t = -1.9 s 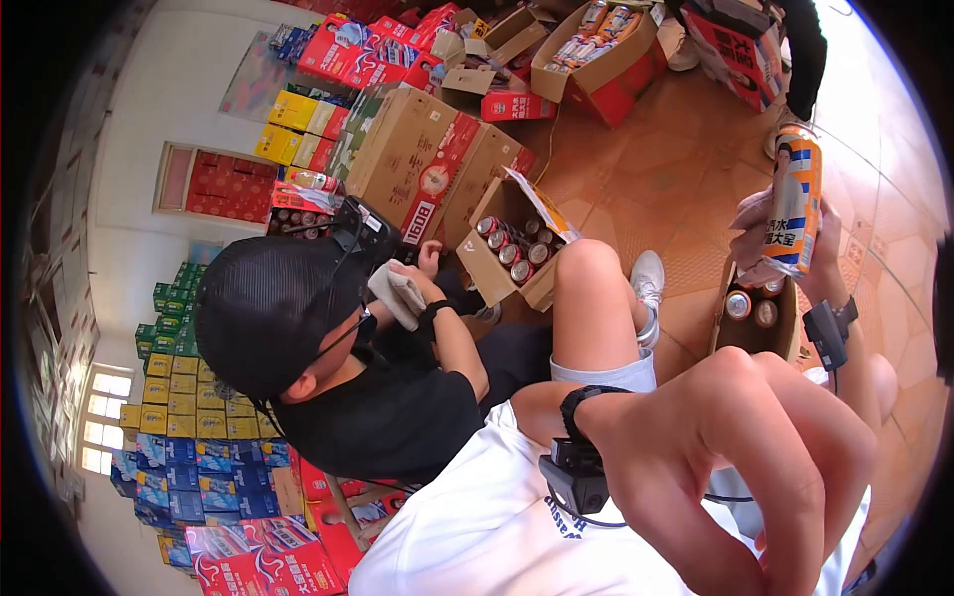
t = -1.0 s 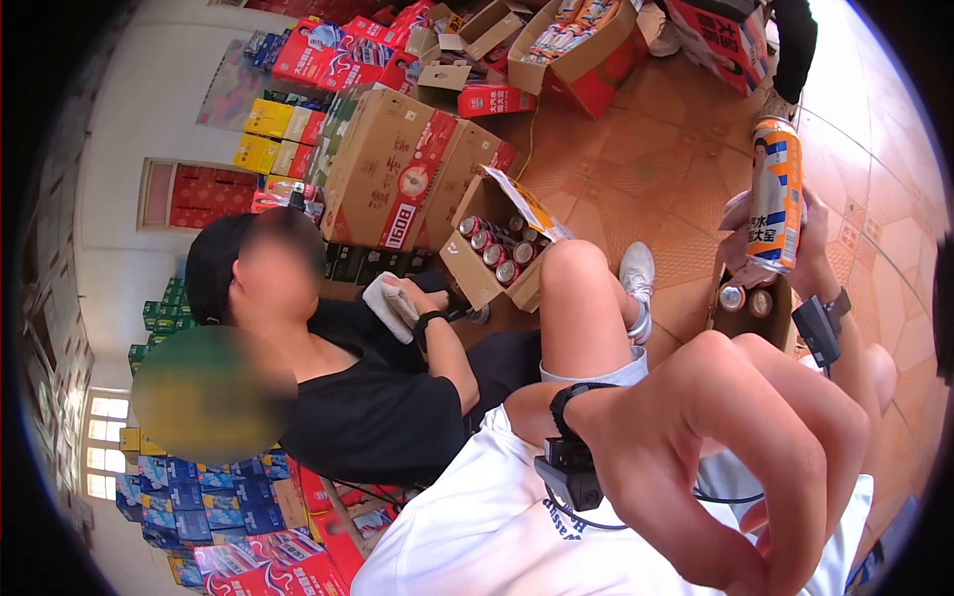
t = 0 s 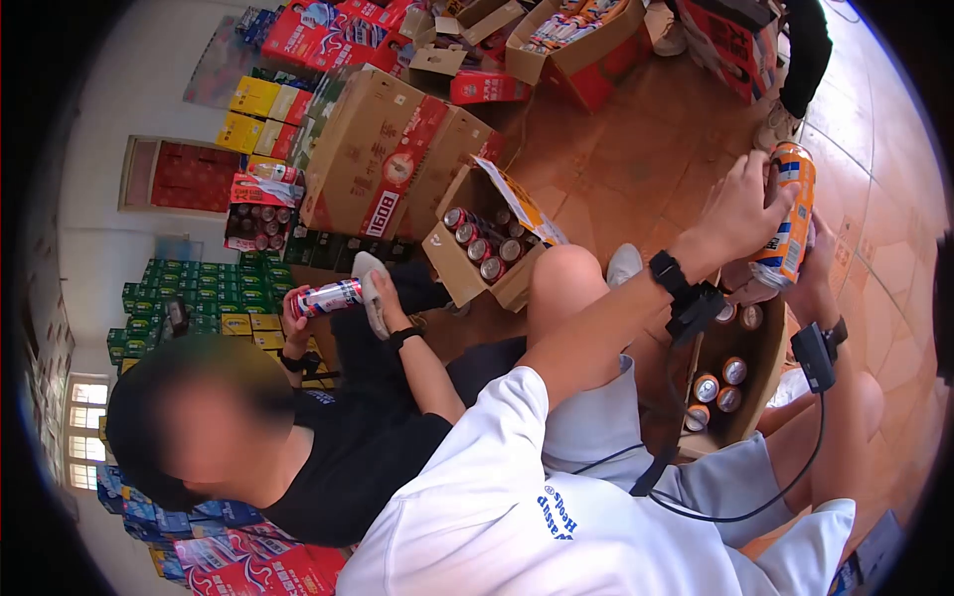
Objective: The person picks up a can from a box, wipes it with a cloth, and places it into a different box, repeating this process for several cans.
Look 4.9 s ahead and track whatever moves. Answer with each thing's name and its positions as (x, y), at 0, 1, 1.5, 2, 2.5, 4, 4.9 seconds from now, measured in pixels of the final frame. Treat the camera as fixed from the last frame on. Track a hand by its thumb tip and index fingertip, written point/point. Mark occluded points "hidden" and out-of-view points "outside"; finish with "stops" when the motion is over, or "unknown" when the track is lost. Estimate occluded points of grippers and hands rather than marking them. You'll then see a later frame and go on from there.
pink cloth: (747, 279) (755, 299) stops
left hand: (795, 191)/(770, 172) (793, 231)/(750, 183) (797, 235)/(752, 186) unknown

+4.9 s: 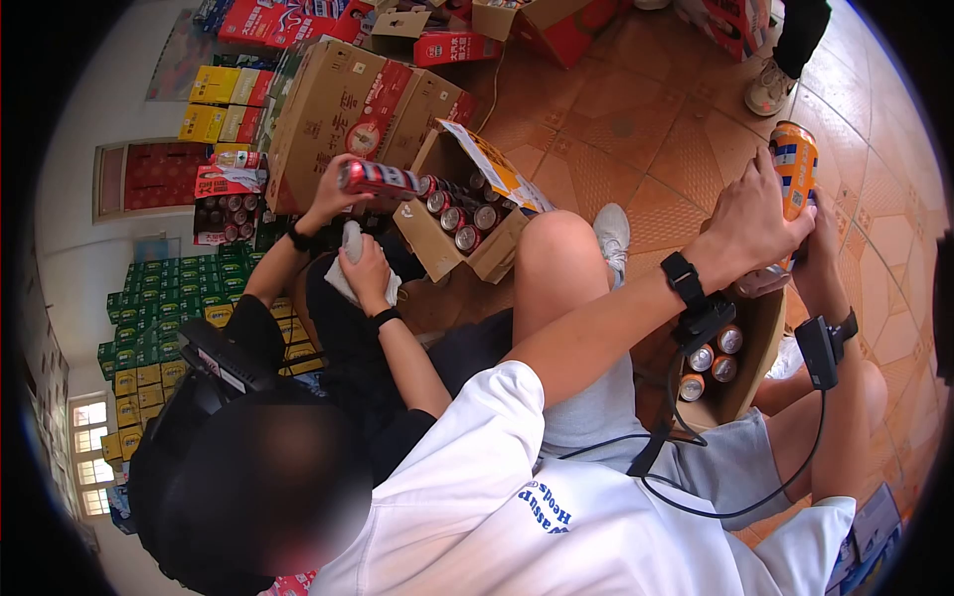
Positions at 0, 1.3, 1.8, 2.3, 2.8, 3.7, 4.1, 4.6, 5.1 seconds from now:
orange soda can: (789, 195) hidden (788, 195) (788, 196) (788, 196) (788, 195) (792, 190) (782, 207) (789, 249)
pink cloth: (762, 279) hidden (761, 278) (761, 279) (761, 279) (761, 278) (769, 271) (775, 281) (840, 220)

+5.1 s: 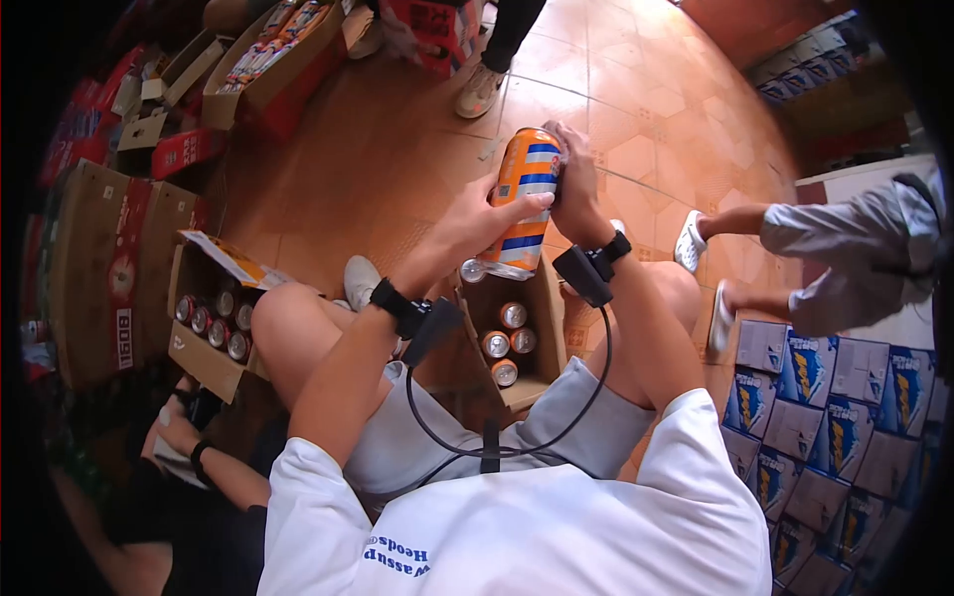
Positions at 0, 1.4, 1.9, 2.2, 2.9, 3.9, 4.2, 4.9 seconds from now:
orange soda can: (522, 203) (475, 167) (419, 159) (412, 154) (429, 142) (481, 168) (450, 154) (526, 243)
pink cloth: (563, 158) (525, 176) (482, 213) (477, 213) (468, 198) (517, 193) (517, 199) (602, 162)
left hand: (546, 190)/(532, 189) (483, 138)/(481, 149) (396, 119)/(420, 130) (388, 117)/(408, 126) (418, 107)/(432, 126) (472, 128)/(488, 141) (454, 124)/(465, 133) (537, 257)/(530, 211)
right hand: (564, 123)/(541, 126) (521, 141)/(501, 159) (470, 188)/(466, 188) (463, 200)/(464, 203) (452, 224)/(456, 205) (514, 145)/(493, 149) (502, 155)/(487, 156) (601, 123)/(595, 125)

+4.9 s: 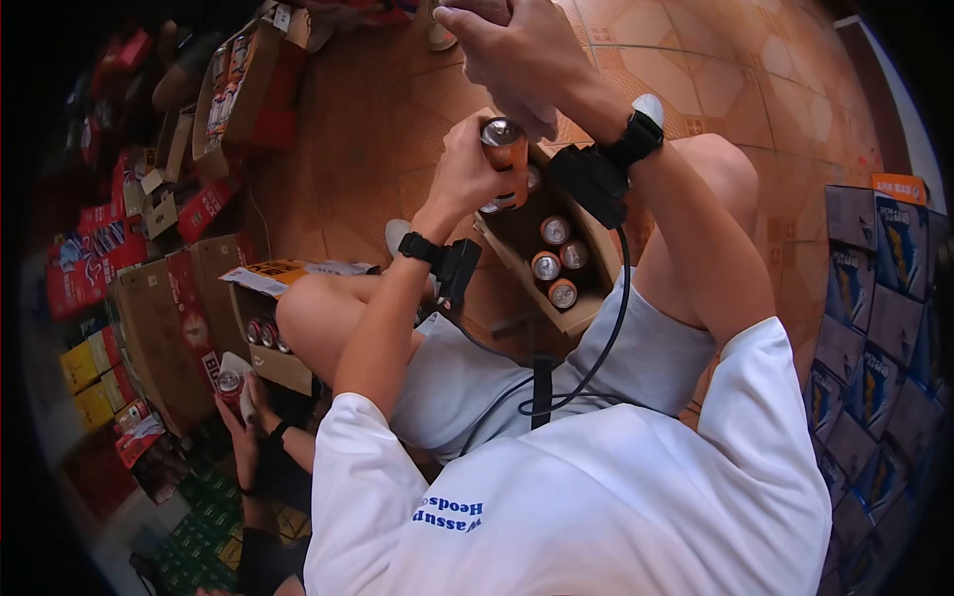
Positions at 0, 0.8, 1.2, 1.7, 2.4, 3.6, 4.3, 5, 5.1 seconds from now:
orange soda can: (504, 161) (523, 163) stops
pink cloth: (492, 45) (496, 3) (494, 1) (484, 8) (475, 9) (467, 14) stops
orange soda can: (546, 267) (546, 267) (546, 267) (546, 267) (550, 266) (511, 223) stops
left hand: (523, 171)/(497, 125) (526, 182)/(523, 144) (527, 183)/(522, 145) (562, 200)/(562, 179) (542, 279)/(535, 258) (521, 226)/(524, 225) (547, 220)/(551, 202) (578, 305)/(556, 292) (582, 304)/(557, 294)
right hand: (452, 7)/(461, 10) outside/(470, 5) outside/(470, 6) (456, 4)/(462, 8) (450, 27)/(454, 19) (442, 40)/(450, 26) (443, 40)/(459, 23) (457, 28)/(464, 22) (456, 30)/(463, 23)

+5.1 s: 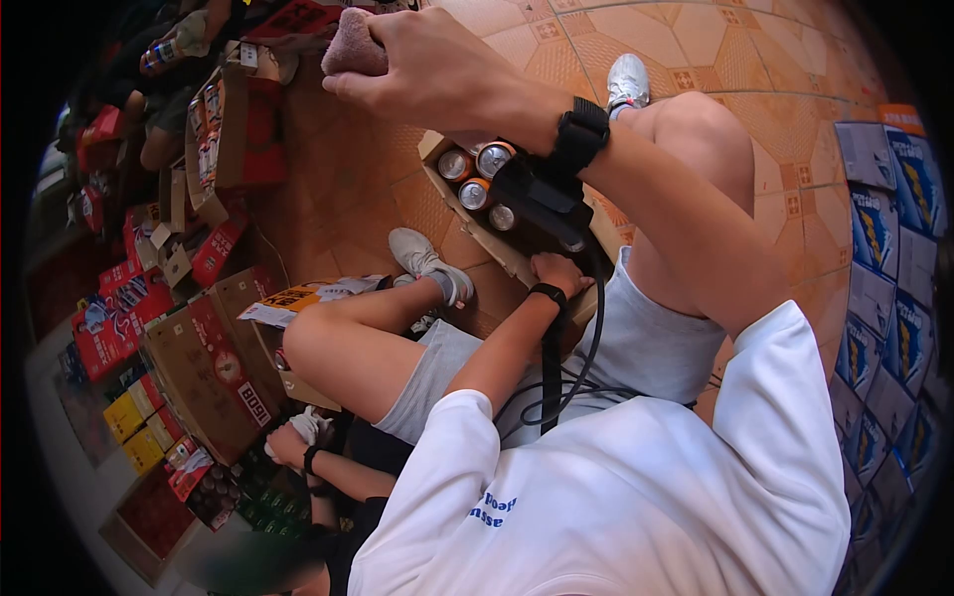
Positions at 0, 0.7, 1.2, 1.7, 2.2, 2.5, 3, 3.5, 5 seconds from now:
pink cloth: (355, 46) (376, 42) (393, 208) (390, 182) (402, 256) (414, 242) (378, 151) (300, 186) (352, 152)
orange soda can: (572, 279) (552, 260) (364, 175) (361, 191) (342, 188) (353, 187) (356, 183) (340, 203) (340, 205)
left hand: (592, 287)/(566, 279) (561, 265)/(533, 248) (279, 156)/(319, 127) (273, 151)/(318, 136) (259, 163)/(303, 150) (273, 155)/(316, 145) (276, 153)/(318, 139) (258, 173)/(296, 164) (275, 160)/(319, 142)
right hand: (339, 69)/(352, 55) (348, 60)/(360, 55) (333, 115)/(339, 116) (336, 133)/(345, 153) (339, 158)/(349, 175) (349, 153)/(355, 176) (327, 141)/(337, 152) (298, 211)/(299, 186) (323, 179)/(339, 162)

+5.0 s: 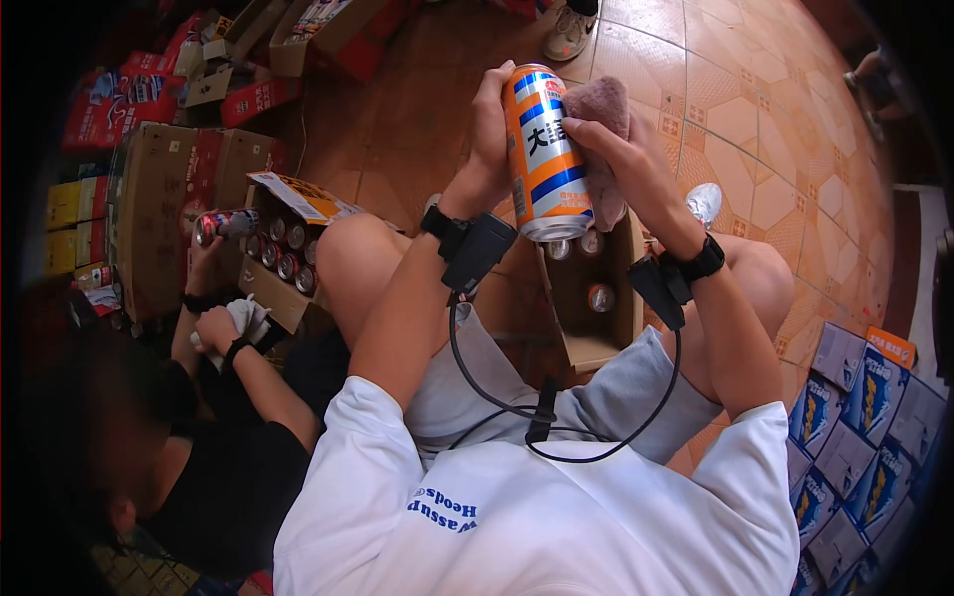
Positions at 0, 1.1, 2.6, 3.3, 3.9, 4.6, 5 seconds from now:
pink cloth: (601, 127) (601, 128) (601, 127) (584, 172) (577, 180) (606, 168) (617, 154)
orange soda can: (546, 152) (552, 156) (555, 157) (534, 166) (533, 171) (570, 130) (592, 104)
left hand: (508, 62)/(557, 88) (507, 67)/(553, 89) (508, 71)/(552, 91) (537, 67)/(524, 92) (541, 78)/(530, 97) (548, 75)/(561, 78) (555, 80)/(586, 73)
right hand: (571, 124)/(565, 119) (571, 126)/(568, 122) (571, 124)/(568, 120) (550, 126)/(539, 151) (545, 128)/(541, 146) (608, 82)/(574, 96) (628, 64)/(587, 79)

